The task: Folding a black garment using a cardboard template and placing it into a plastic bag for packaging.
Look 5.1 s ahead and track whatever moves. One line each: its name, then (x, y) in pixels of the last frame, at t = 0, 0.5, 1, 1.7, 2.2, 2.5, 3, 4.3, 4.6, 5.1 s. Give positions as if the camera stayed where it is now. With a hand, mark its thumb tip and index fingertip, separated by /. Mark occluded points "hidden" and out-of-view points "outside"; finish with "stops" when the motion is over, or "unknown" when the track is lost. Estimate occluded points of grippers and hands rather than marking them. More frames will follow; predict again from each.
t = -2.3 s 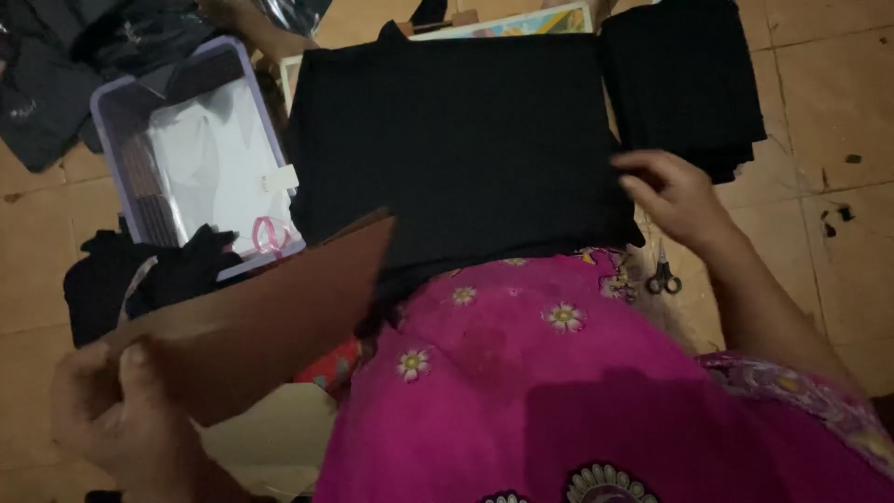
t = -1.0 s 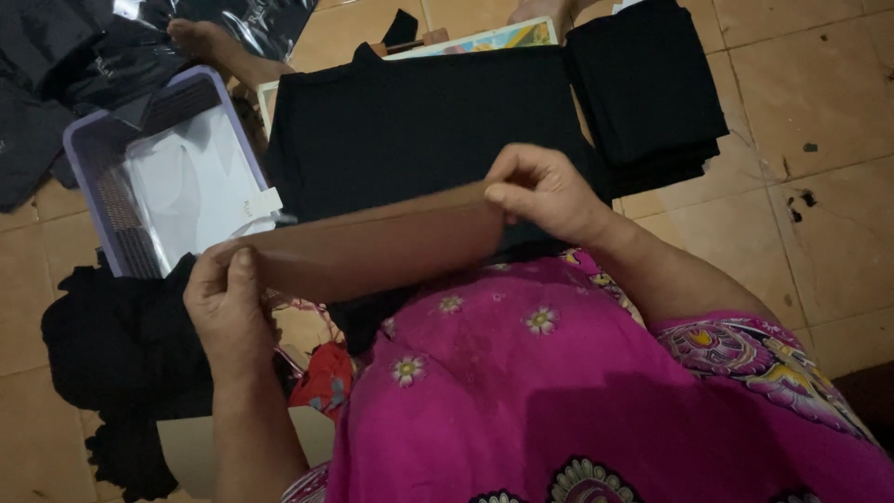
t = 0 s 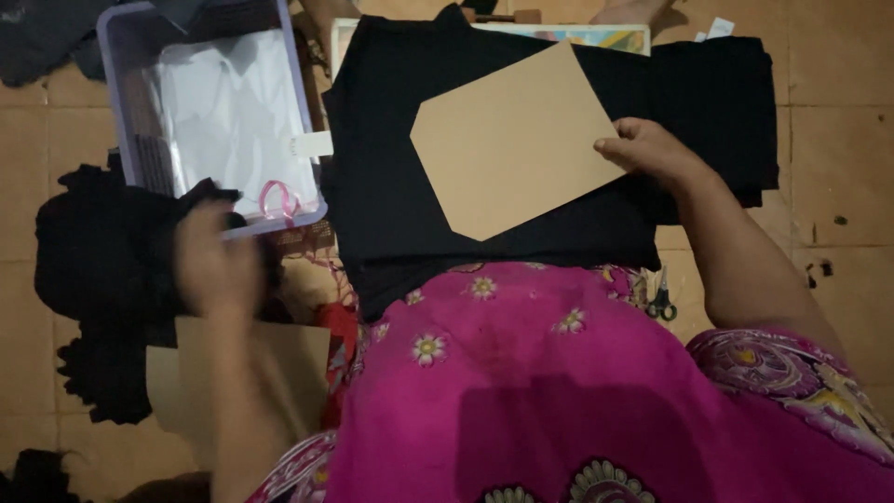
brown cardboard template with cut corners: (514, 140) (471, 128) (431, 152) (414, 199) stops
black garment with white tag: (489, 147) (489, 147) (489, 147) (538, 152) (534, 162) (525, 131) (554, 150) (538, 180) (544, 174) (541, 167)
left hand: (240, 221)/(234, 212) (344, 187)/(337, 155) (435, 172)/(412, 130) (436, 189)/(407, 136) (437, 181)/(409, 128) (437, 180)/(409, 128) (407, 168)/(412, 129) (382, 173)/(398, 149) (390, 162)/(398, 144) (395, 150)/(393, 145)
right hand: (599, 145)/(601, 139) (552, 169)/(557, 146) (509, 187)/(515, 169) (445, 2)/(464, 16) outside outside (459, 251)/(425, 239) (676, 177)/(679, 159) (678, 141)/(669, 127) (398, 194)/(387, 173)

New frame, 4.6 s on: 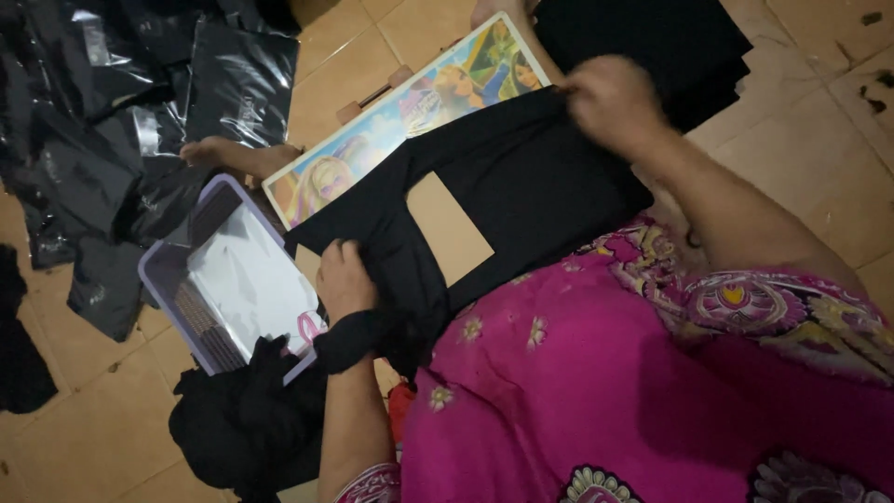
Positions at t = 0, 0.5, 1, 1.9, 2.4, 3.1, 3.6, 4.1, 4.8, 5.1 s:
black garment with white tag: (482, 196) (478, 190) (477, 194) (484, 195) (481, 199) (482, 190) (459, 184) (459, 184) (454, 172) (448, 176)
left hand: (355, 265)/(355, 245) (355, 252)/(352, 248) (352, 259)/(354, 249) (347, 251)/(352, 247) (350, 251)/(353, 247) (339, 236)/(340, 235) (371, 293)/(369, 273) (340, 318)/(344, 328) (387, 341)/(351, 348) (357, 358)/(350, 360)
right hand: (580, 93)/(564, 86) (353, 306)/(335, 294) (605, 114)/(602, 89) (656, 126)/(639, 110) (601, 146)/(604, 148) (613, 69)/(621, 51) (455, 257)/(433, 235) (455, 293)/(418, 249) (452, 267)/(425, 222) (455, 267)/(426, 228)

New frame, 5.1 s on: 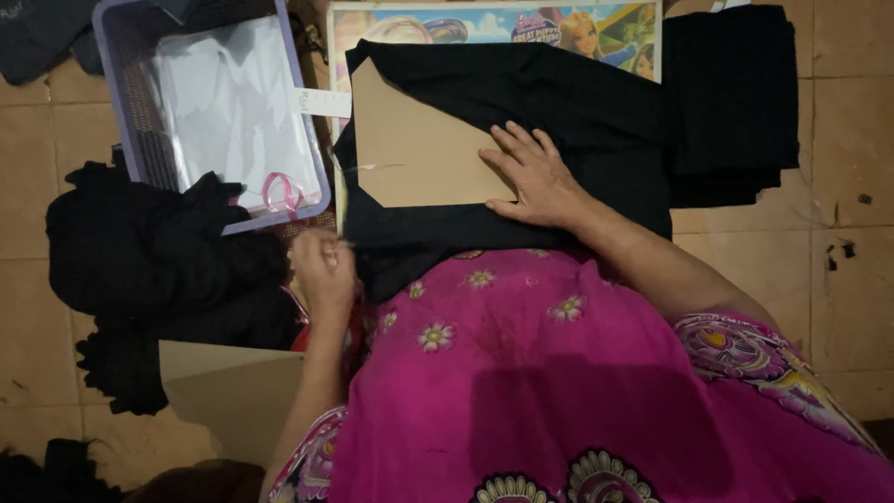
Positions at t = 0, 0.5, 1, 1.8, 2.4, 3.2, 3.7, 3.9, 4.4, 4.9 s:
black garment with white tag: (524, 119) (527, 119) (517, 128) (523, 132) (527, 136) (525, 143) (511, 136) (512, 132) (526, 128) (505, 119)
left hand: (342, 242)/(334, 240) (337, 180)/(333, 182) (371, 243)/(359, 250) (344, 250)/(344, 243) (338, 222)/(368, 210) (331, 202)/(360, 184) (366, 150)/(388, 158) (368, 150)/(388, 156) (384, 139)/(410, 139) (345, 127)/(355, 117)
right hand: (486, 207)/(482, 154) (488, 206)/(484, 155) (452, 214)/(440, 175) (447, 199)/(441, 180) (453, 233)/(445, 195) (697, 195)/(697, 178) (681, 143)/(685, 133) (701, 135)/(707, 118) (420, 211)/(417, 203) (597, 135)/(581, 100)

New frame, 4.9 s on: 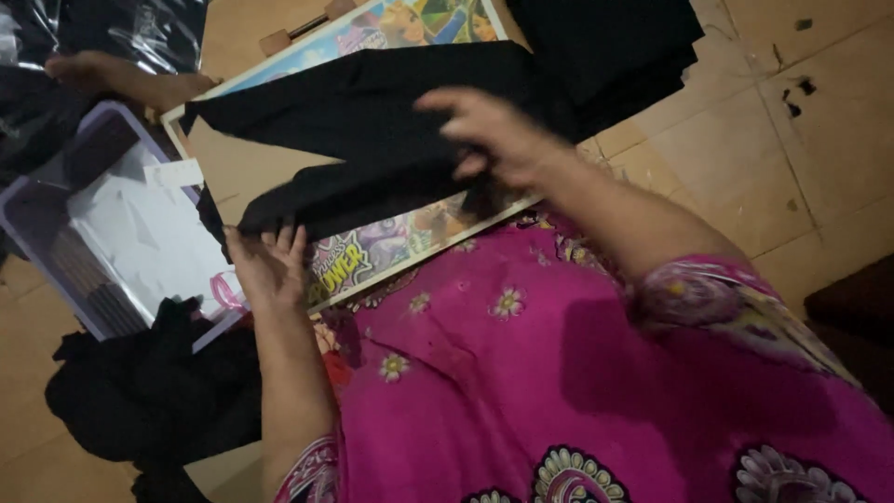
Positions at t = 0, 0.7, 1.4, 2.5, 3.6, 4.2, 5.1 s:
brown cardboard template with cut corners: (251, 165) (251, 165) (251, 165) (251, 165) (260, 165) (315, 169) hidden
black garment with white tag: (384, 137) (386, 131) (379, 133) (390, 142) (406, 137) (397, 159) (387, 158)
left hand: (227, 230)/(243, 207) (242, 226)/(250, 232) (243, 227)/(255, 221) (254, 226)/(253, 222) (265, 225)/(282, 214) (330, 221)/(345, 209) (340, 216)/(321, 191)
right hand: (445, 135)/(420, 105) (553, 78)/(559, 46) (521, 50)/(508, 39) (534, 73)/(531, 72) (565, 71)/(600, 41) (440, 117)/(454, 58) (452, 205)/(448, 193)

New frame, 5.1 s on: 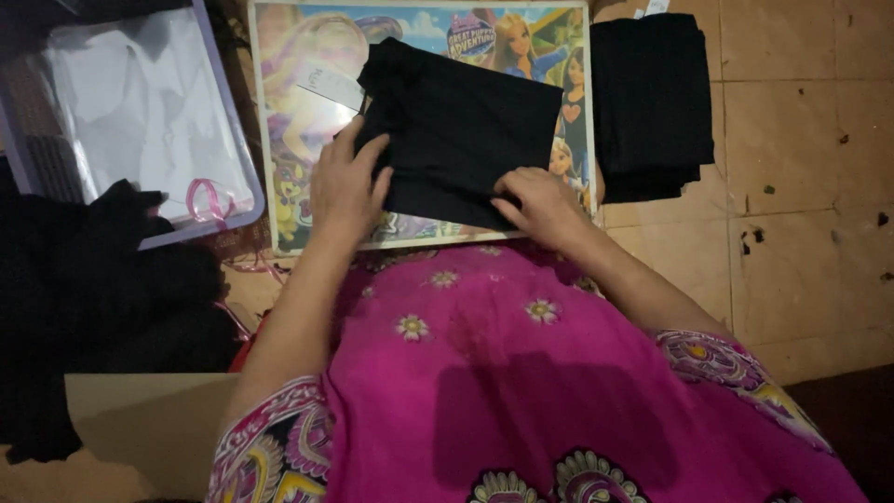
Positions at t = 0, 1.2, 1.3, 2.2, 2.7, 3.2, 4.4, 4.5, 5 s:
black garment with white tag: (458, 137) (456, 138) (457, 137) (455, 148) (444, 146) (437, 160) (502, 151) (497, 149) (432, 168)
left hand: (388, 170)/(384, 138) (421, 132)/(404, 85) (388, 104)/(362, 61) (432, 229)/(425, 208) (380, 213)/(354, 190) (404, 205)/(371, 165) (424, 151)/(416, 103) (412, 147)/(418, 117) (320, 111)/(390, 87)
right hand: (494, 205)/(495, 192) (478, 233)/(478, 225) (479, 231)/(476, 225) (528, 146)/(545, 133) (504, 143)/(503, 130) (498, 175)/(498, 144) (547, 171)/(532, 127) (544, 169)/(530, 123) (478, 181)/(464, 148)

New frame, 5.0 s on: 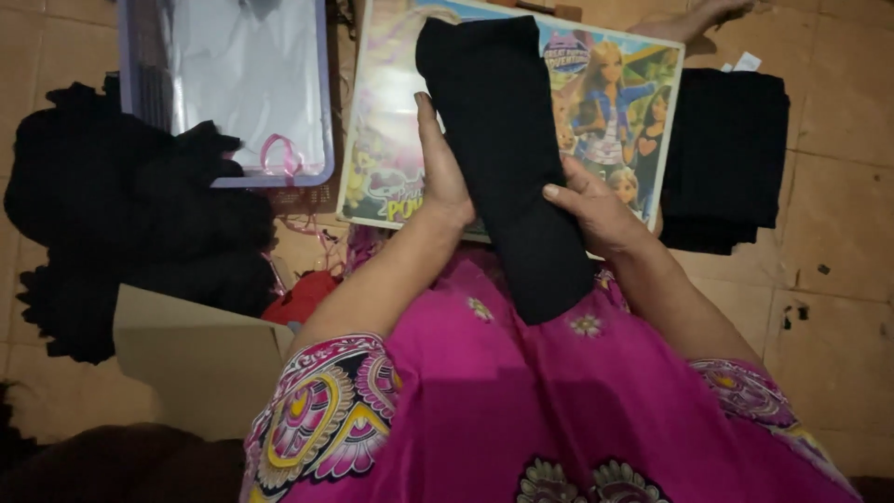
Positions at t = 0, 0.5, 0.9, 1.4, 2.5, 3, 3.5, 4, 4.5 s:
black garment with white tag: (506, 165) (589, 180) (617, 175) (634, 158) (629, 195) (642, 202) (653, 205) (683, 206) (618, 173)
clear plastic bag: (244, 73) (244, 73) (250, 60) (255, 48) (534, 118) (526, 113) (549, 121) (618, 100) (546, 80)
left hand: (423, 88)/(485, 82) (298, 111)/(294, 111) (314, 155)/(289, 149) (288, 107)/(282, 109) (503, 173)/(515, 165) (511, 168)/(506, 157) (510, 150)/(508, 151) (517, 102)/(528, 98) (475, 146)/(482, 144)
right hand: (545, 187)/(537, 154) (605, 189)/(606, 165) (632, 182)/(633, 156) (659, 169)/(654, 145) (649, 208)/(647, 181) (669, 225)/(664, 194) (679, 230)/(673, 196) (718, 227)/(728, 193) (638, 191)/(636, 164)

